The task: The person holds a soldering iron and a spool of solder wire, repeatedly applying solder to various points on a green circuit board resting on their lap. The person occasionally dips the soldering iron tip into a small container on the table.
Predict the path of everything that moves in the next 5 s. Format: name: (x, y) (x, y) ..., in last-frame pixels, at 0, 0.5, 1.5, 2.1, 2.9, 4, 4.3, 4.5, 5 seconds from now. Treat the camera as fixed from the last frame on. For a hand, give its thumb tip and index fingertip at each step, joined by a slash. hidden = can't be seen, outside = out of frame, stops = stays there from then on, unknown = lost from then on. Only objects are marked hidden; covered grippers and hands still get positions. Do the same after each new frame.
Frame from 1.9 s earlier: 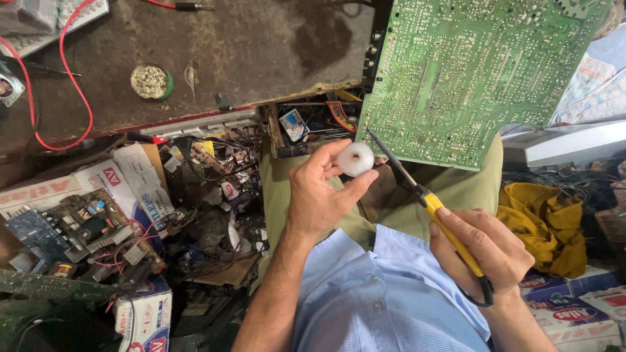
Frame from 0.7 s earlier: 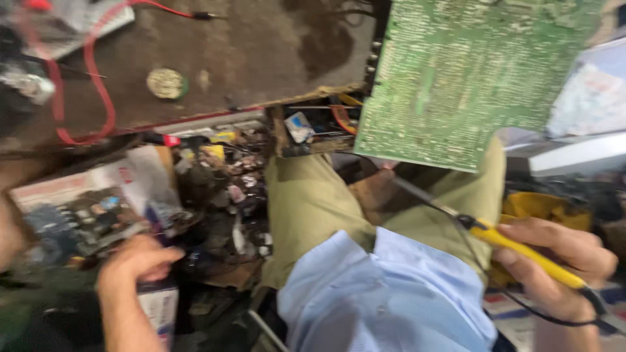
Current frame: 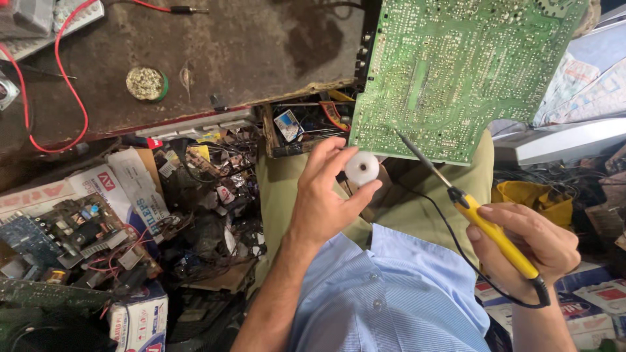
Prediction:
yellow-handled soldering iron: (471, 208) (463, 213) (437, 203) (435, 202) (433, 198) stops
white solder wire spool: (362, 168) (371, 165) (353, 160) stops
left hand: (376, 185)/(354, 149) (385, 184)/(366, 145) (369, 170)/(347, 142) (367, 169)/(348, 144) (368, 168)/(349, 144) (370, 169)/(348, 142) stops
right hand: (475, 220)/(489, 205) (467, 222)/(480, 208) (443, 214)/(454, 200) (442, 213)/(450, 199) (441, 208)/(449, 196) stops

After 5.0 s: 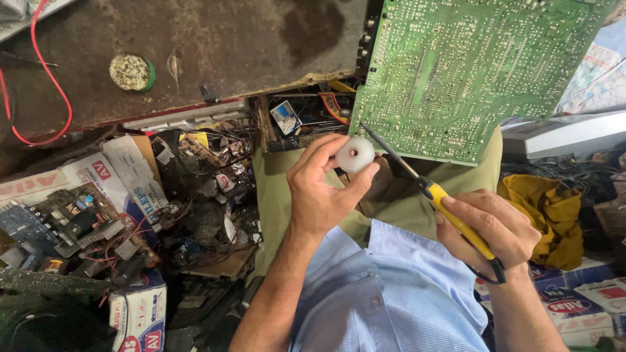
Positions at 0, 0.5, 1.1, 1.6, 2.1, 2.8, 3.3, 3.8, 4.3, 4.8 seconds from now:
yellow-handled soldering iron: (437, 196) (430, 199) (426, 202) (449, 200) (469, 207) (221, 100) (307, 165) (584, 253) (521, 225) (467, 234)
white solder wire spool: (354, 154) (356, 155) (357, 154) (355, 158) (249, 64) (212, 21) stops
large green circuit board: (468, 64) (468, 64) (468, 64) (468, 64) (468, 64) (468, 64) (468, 64) (468, 64) (467, 67) (458, 78)
left hand: (373, 166)/(349, 137) (374, 166)/(349, 136) (375, 165)/(350, 134) (372, 171)/(348, 140) (272, 73)/(239, 48) (15, 139)/(6, 133) (215, 190)/(212, 182) (335, 107)/(351, 105) (350, 67)/(382, 89) (351, 64)/(394, 84)
right hand: (441, 209)/(450, 194) (432, 213)/(440, 202) (428, 214)/(431, 206) (461, 214)/(469, 198) (482, 218)/(492, 201) (237, 120)/(235, 98) (322, 186)/(327, 167) (551, 303)/(592, 292) (509, 286)/(541, 249) (463, 257)/(476, 237)

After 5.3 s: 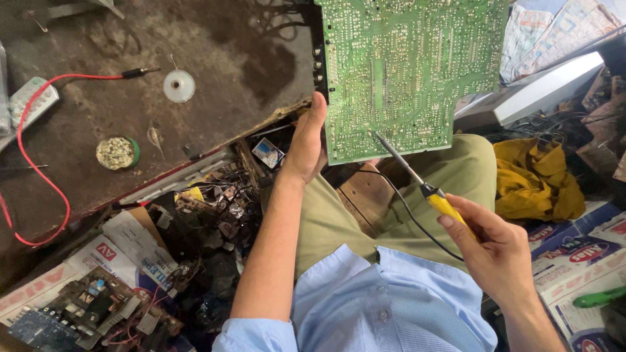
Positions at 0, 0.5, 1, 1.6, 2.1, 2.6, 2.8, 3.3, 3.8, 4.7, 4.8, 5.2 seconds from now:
yellow-handled soldering iron: (436, 198) (432, 198) (430, 200) (425, 202) (424, 200) (423, 201) (422, 200) (423, 199) (489, 184) (445, 172) (446, 174) (469, 183)
large green circuit board: (408, 72) (409, 73) (408, 74) (405, 74) (406, 75) (406, 76) (405, 76) (405, 75) (396, 74) (381, 74) stops
left hand: (313, 94)/(353, 97) (313, 94)/(353, 104) (310, 94)/(350, 100) (308, 94)/(345, 97) (307, 95)/(343, 94) (308, 96)/(342, 95) (308, 95)/(342, 95) (306, 94)/(343, 92) (299, 95)/(333, 92) (285, 95)/(319, 91) (285, 95)/(318, 90) (290, 95)/(322, 90)
right hand: (446, 221)/(451, 200) (445, 218)/(440, 198) (439, 220)/(442, 198) (434, 221)/(439, 199) (433, 221)/(433, 199) (433, 221)/(432, 200) (433, 220)/(433, 199) (433, 219)/(438, 196) (495, 200)/(488, 188) (461, 181)/(445, 177) (461, 184)/(445, 180) (469, 198)/(474, 184)

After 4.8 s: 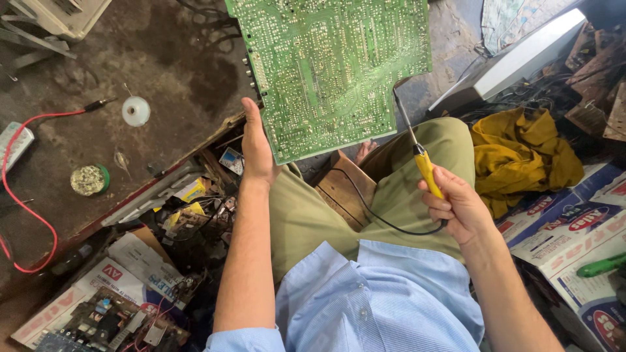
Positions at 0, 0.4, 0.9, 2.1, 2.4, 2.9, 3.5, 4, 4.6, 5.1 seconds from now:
yellow-handled soldering iron: (423, 158) (445, 164) (443, 148) (402, 184) (401, 184) (397, 183) (405, 185) (407, 182) (398, 188) (404, 186)
large green circuit board: (337, 66) (339, 64) (342, 64) (356, 58) stops
left hand: (243, 102)/(281, 93) (247, 101)/(286, 92) (249, 102)/(289, 92) (264, 95)/(310, 101) (263, 94)/(310, 109) (263, 94)/(309, 108) (264, 94)/(298, 121) (265, 94)/(295, 123) stops
right hand: (439, 167)/(423, 165) (447, 180)/(451, 165) (444, 165)/(451, 150) (415, 205)/(418, 182) (415, 207)/(417, 182) (409, 208)/(409, 182) (419, 205)/(422, 182) (419, 199)/(420, 176) (410, 206)/(412, 183) (417, 205)/(421, 181)

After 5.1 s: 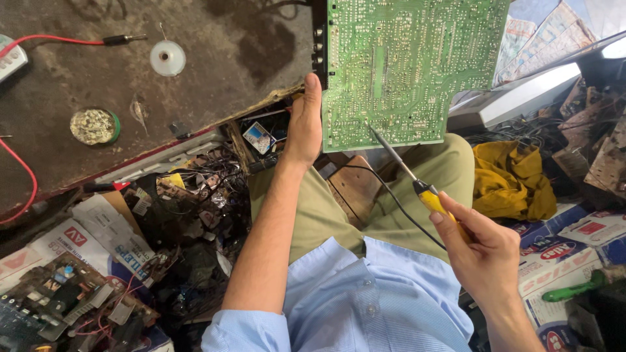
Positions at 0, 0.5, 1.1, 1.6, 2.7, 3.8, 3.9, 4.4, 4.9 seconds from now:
left hand: (308, 77)/(322, 116) (307, 78)/(339, 106) (307, 79)/(334, 108) (307, 77)/(323, 114) (307, 76)/(333, 96) (307, 79)/(330, 113) (307, 78)/(329, 114) (306, 80)/(321, 117) (307, 79)/(323, 114)

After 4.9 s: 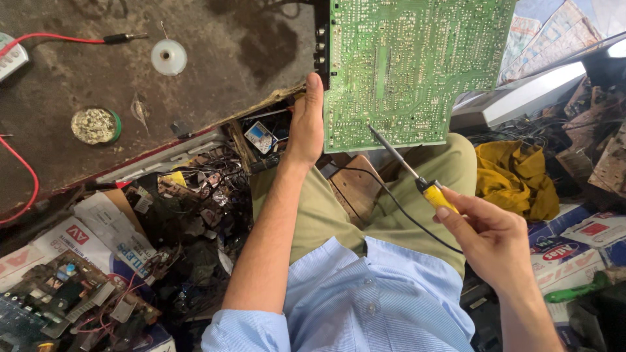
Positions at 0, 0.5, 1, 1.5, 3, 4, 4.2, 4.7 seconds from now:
left hand: (310, 78)/(326, 113) (311, 74)/(349, 91) (322, 77)/(351, 94) (308, 72)/(346, 69) (310, 81)/(340, 71) (312, 75)/(337, 89) (312, 74)/(334, 92) (311, 78)/(334, 96)

